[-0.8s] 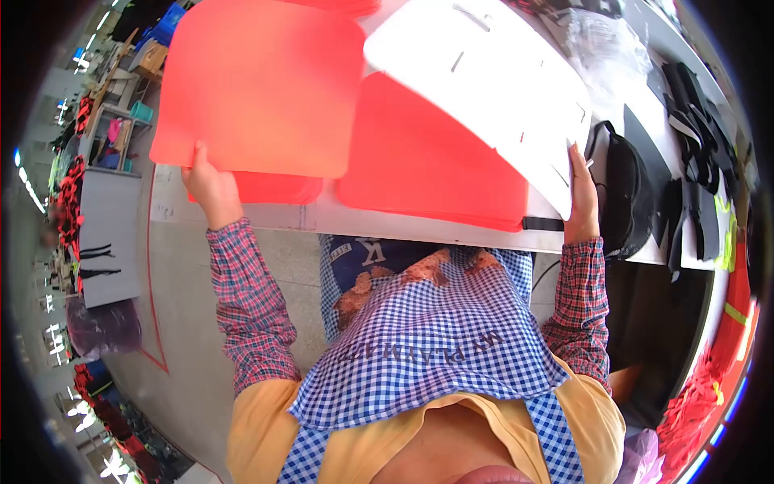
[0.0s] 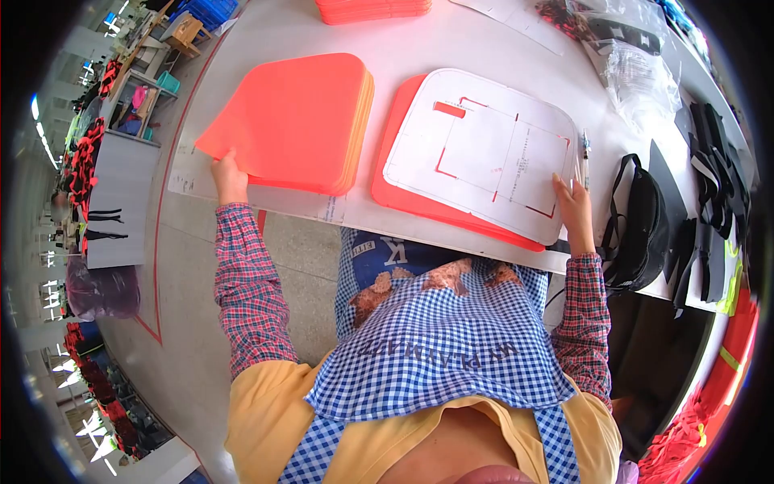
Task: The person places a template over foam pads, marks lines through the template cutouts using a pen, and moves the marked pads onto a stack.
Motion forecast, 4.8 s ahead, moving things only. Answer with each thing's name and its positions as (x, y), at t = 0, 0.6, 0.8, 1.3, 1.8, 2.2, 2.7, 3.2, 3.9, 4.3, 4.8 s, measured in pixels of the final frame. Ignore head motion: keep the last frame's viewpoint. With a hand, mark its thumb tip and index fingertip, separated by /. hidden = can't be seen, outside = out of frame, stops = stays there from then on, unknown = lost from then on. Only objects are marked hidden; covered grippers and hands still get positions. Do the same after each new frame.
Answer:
white marking pen: hidden hidden hidden hidden hidden (585, 172) (585, 172) (585, 172) (585, 172) (585, 172) (576, 199)
left hand: (232, 144)/(226, 136) (374, 285)/(397, 260) outside outside (425, 192)/(418, 172) (423, 212)/(413, 178) (420, 214)/(410, 186) (465, 223)/(462, 189) stops
right hand: (555, 177)/(556, 182) (555, 176)/(559, 184) (555, 177)/(559, 182) (553, 175)/(559, 179) (560, 166)/(565, 176) (549, 172)/(562, 184) (544, 175)/(559, 185) (544, 176)/(558, 188) (543, 176)/(561, 192) (545, 176)/(561, 191) (583, 182)/(567, 193)

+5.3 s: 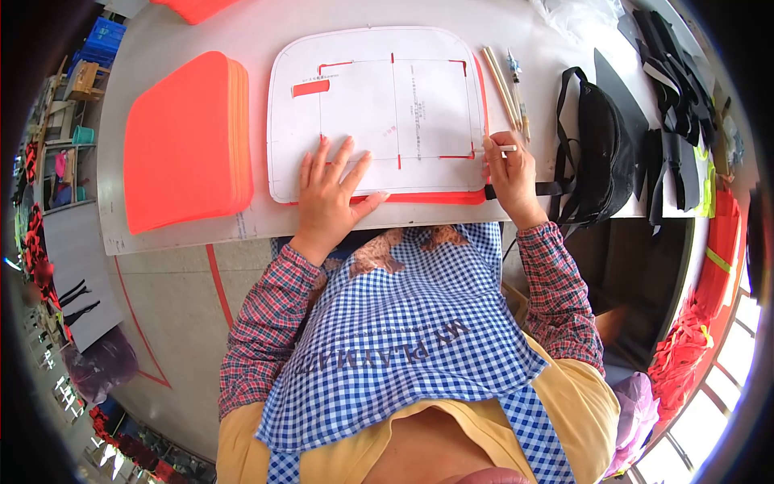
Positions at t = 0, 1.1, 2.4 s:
white marking pen: (497, 149) (422, 152) (486, 57)
right hand: (484, 140)/(488, 148) (405, 151)/(411, 151) (478, 45)/(480, 60)

